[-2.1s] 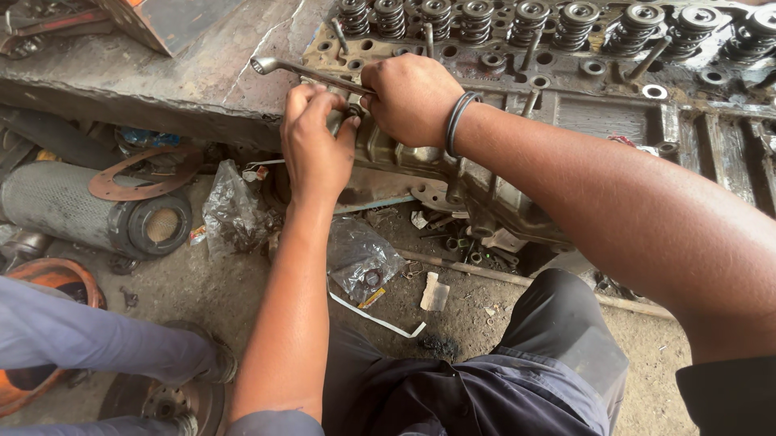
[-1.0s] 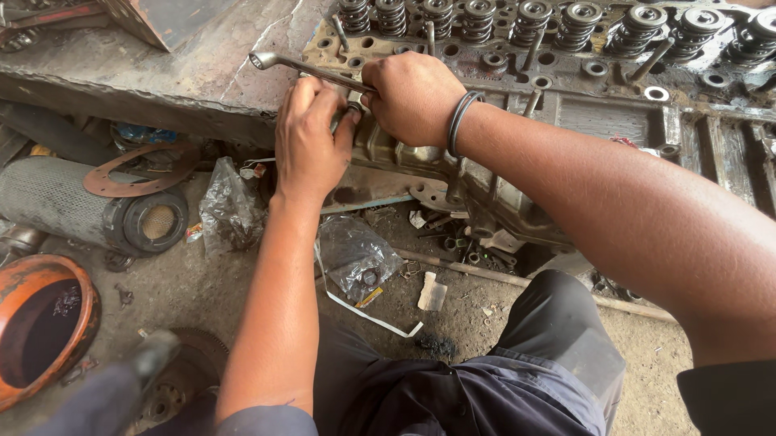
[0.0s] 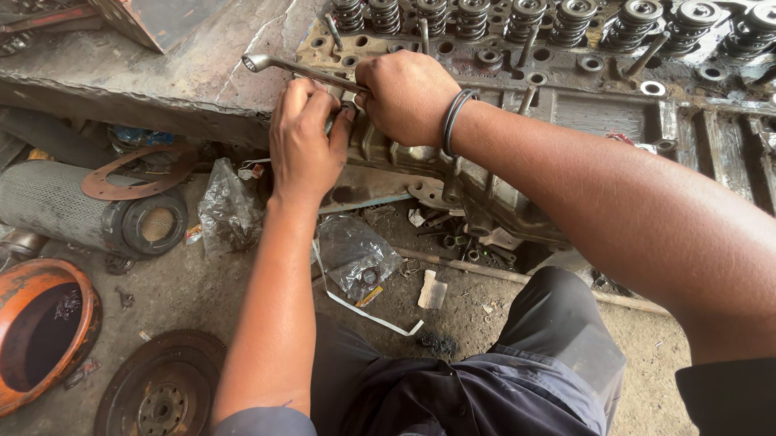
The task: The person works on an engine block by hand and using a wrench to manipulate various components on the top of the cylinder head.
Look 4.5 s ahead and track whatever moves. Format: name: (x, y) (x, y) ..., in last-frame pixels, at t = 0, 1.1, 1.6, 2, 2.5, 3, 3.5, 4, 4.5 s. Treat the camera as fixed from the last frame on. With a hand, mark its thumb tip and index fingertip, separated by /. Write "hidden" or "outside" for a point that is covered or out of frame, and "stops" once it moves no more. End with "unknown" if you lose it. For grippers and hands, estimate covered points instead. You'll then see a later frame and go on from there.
right hand: (359, 97)/(374, 94) (377, 97)/(381, 87) (388, 103)/(389, 88) (382, 101)/(384, 83) stops

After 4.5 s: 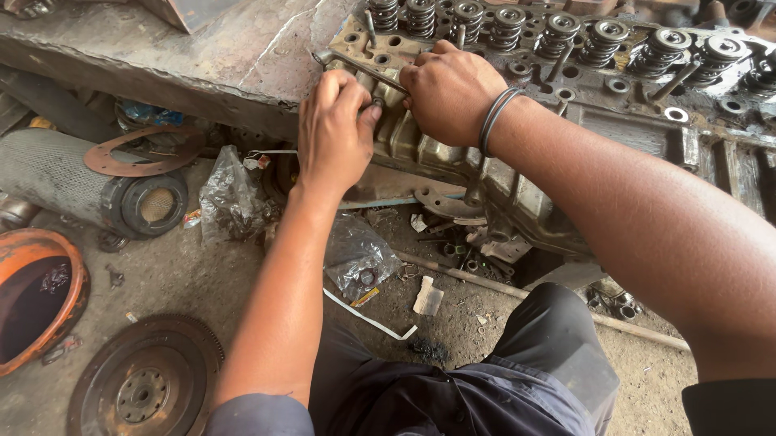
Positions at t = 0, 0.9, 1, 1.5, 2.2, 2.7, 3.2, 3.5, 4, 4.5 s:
offset ring wrench: (400, 88) (399, 88) (400, 88) (399, 88) (397, 82) (399, 77) (387, 86) (394, 65) outside (347, 6)
long steel bolt: (365, 109) (361, 112) (360, 112) (371, 112) (390, 54) outside outside outside hidden hidden
left hand: (376, 109)/(365, 102) (378, 113)/(363, 93) (374, 118)/(363, 102) (377, 122)/(358, 115) (372, 81)/(365, 74) outside unknown
right hand: (409, 105)/(413, 85) (408, 103)/(410, 80) (408, 104)/(410, 82) (408, 104)/(412, 83) (417, 102)/(423, 95) (417, 93)/(419, 87) (413, 95)/(412, 88) (411, 79)/(408, 76) (337, 32)/(342, 44) (323, 24)/(326, 37)

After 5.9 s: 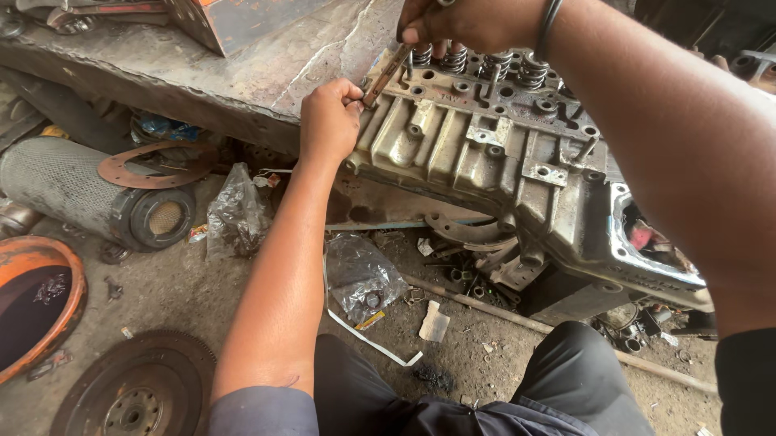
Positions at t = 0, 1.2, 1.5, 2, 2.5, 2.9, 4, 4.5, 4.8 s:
offset ring wrench: (399, 58) (314, 46) (309, 39) (311, 97) (299, 81) (358, 34) (315, 51) (408, 73) (313, 116)
left hand: (358, 104)/(360, 96) (382, 79)/(366, 98) (367, 91)/(355, 91) (332, 87)/(344, 92) (322, 74)/(331, 81) (378, 56)/(366, 62) (343, 69)/(344, 77) (399, 92)/(393, 88) (321, 97)/(318, 99)

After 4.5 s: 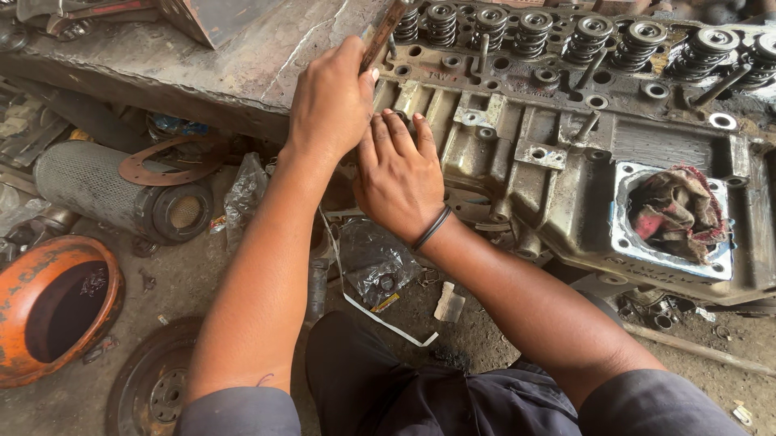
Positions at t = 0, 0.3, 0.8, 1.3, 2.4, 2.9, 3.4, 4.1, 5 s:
offset ring wrench: (377, 42) (289, 101) (321, 22) (271, 63) (288, 84) (324, 23) (289, 87) (378, 48) (380, 34)
left hand: (370, 66)/(363, 61) (295, 79)/(292, 81) (344, 40)/(336, 46) (308, 59)/(314, 62) (306, 64)/(313, 70) (348, 41)/(341, 45) (302, 71)/(306, 71) (371, 64)/(360, 67) (375, 62)/(363, 60)

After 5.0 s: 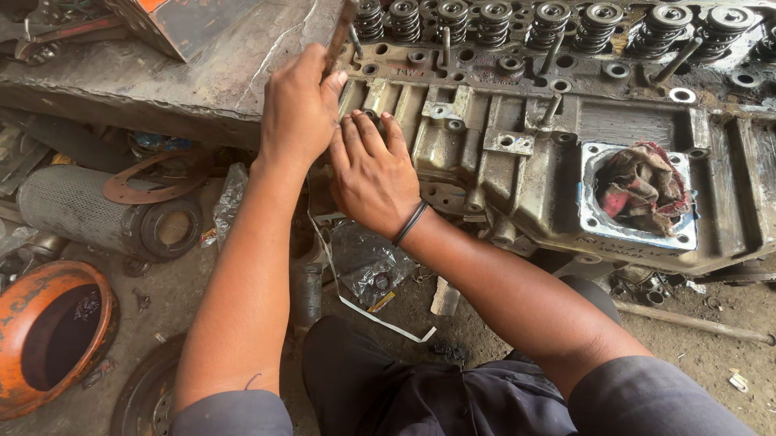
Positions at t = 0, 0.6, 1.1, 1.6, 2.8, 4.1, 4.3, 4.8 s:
offset ring wrench: (338, 39) (224, 53) (250, 41) (244, 42) (276, 50) (223, 50) (281, 37) (346, 57)
left hand: (336, 67)/(323, 65) (264, 66)/(268, 70) (285, 60)/(286, 59) (275, 52)/(272, 52) (295, 60)/(294, 60) (266, 62)/(271, 66) (305, 61)/(299, 66) (333, 71)/(325, 75)

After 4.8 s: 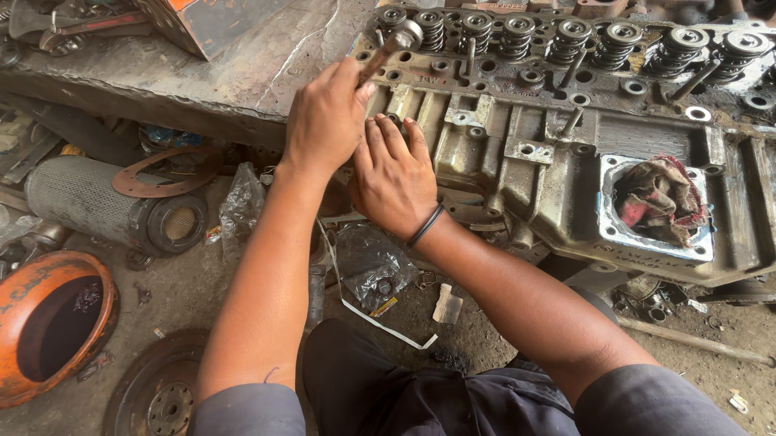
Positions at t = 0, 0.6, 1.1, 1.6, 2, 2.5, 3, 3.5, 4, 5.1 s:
offset ring wrench: (375, 63) (265, 51) (262, 49) (302, 70) (345, 78) (331, 73) (344, 76) (344, 72) (339, 73) (332, 72)
left hand: (361, 76)/(353, 79) (299, 62)/(302, 68) (302, 65)/(301, 71) (316, 89)/(320, 89) (351, 90)/(334, 91) (353, 91)/(338, 89) (351, 90)/(337, 71) (352, 88)/(338, 72) (354, 89)/(336, 90) (356, 88)/(337, 98)

